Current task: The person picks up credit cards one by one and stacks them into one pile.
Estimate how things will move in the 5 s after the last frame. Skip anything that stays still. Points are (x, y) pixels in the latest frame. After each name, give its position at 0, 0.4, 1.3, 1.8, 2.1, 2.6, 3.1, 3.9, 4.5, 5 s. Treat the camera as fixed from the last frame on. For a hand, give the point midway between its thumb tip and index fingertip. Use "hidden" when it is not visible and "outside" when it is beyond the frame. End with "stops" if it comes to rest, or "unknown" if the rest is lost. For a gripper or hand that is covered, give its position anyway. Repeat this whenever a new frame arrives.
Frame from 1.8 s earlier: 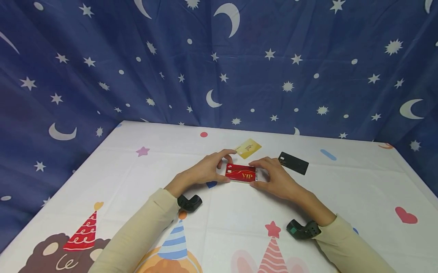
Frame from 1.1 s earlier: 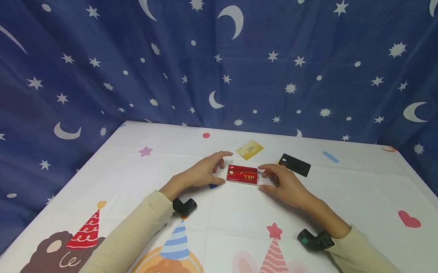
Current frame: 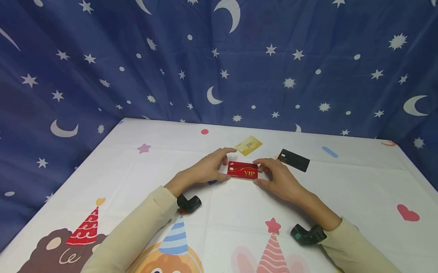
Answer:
black VIP card: (294, 160) (294, 160) (294, 160) (294, 160) (294, 160) (292, 158) (293, 158) (292, 159) (286, 155) (282, 154)
left hand: (233, 164) (233, 163) (242, 155) (270, 152) (282, 152) (284, 152) (284, 152) (284, 152) (279, 147) (274, 148)
right hand: (253, 173) (251, 171) (265, 162) (287, 158) (298, 157) (302, 159) (302, 161) (302, 160) (298, 158) (294, 156)

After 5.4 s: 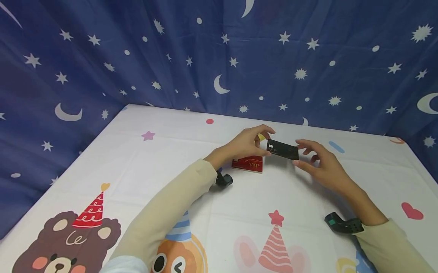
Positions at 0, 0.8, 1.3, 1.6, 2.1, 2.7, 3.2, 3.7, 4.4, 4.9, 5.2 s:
black VIP card: (283, 149) (265, 153) (256, 156) (251, 160) (248, 161) stops
gold VIP card: (260, 136) (260, 136) (260, 136) (260, 136) (260, 136) (260, 136) (260, 136) (260, 136) (260, 136) (253, 137) (251, 136)
left hand: (272, 144) (253, 148) (244, 152) (240, 155) (238, 157) (237, 158) (238, 158) (238, 157) (241, 138) (244, 136) (244, 137)
right hand: (295, 152) (277, 155) (267, 158) (261, 161) (258, 163) (258, 164) (257, 164) (257, 164) (266, 145) (263, 138) (260, 136)

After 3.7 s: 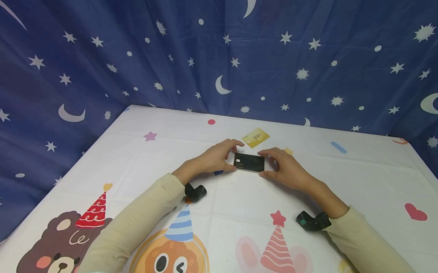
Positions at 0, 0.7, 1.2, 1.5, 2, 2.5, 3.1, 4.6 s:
left hand: (239, 157) (242, 138) (245, 137) (246, 137) (246, 137) (246, 138) (246, 138) (245, 134)
right hand: (258, 165) (268, 145) (264, 138) (262, 136) (260, 135) (257, 135) stops

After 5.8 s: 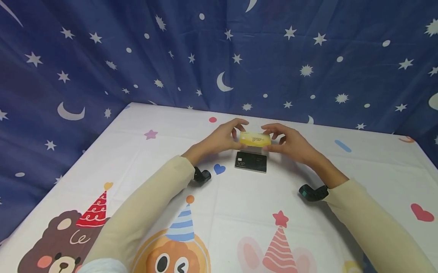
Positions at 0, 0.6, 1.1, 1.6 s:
gold VIP card: (255, 140) (252, 157) (251, 160) (251, 161)
left hand: (246, 135) (244, 152) (244, 158) (243, 158)
right hand: (262, 139) (259, 156) (257, 163) (259, 164)

